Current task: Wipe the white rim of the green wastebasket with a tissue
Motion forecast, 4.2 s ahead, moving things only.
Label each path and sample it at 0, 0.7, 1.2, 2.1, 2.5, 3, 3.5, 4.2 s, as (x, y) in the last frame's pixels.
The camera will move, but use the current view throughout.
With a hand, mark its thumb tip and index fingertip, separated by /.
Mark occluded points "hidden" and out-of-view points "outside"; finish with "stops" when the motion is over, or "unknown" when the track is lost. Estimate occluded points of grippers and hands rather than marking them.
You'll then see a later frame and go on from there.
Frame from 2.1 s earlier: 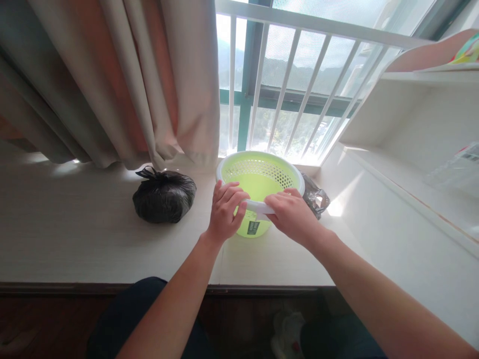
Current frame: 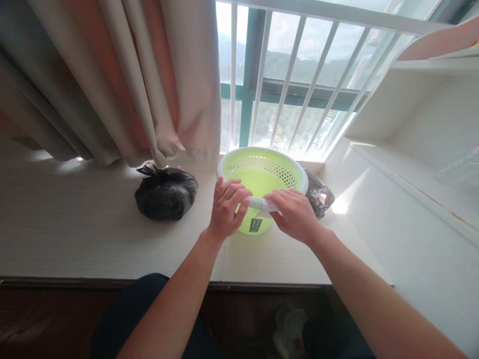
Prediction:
left hand: (246, 198)/(251, 198) (245, 199)/(251, 198) (246, 199)/(251, 198) (247, 197)/(255, 188) (259, 205)/(265, 191) stops

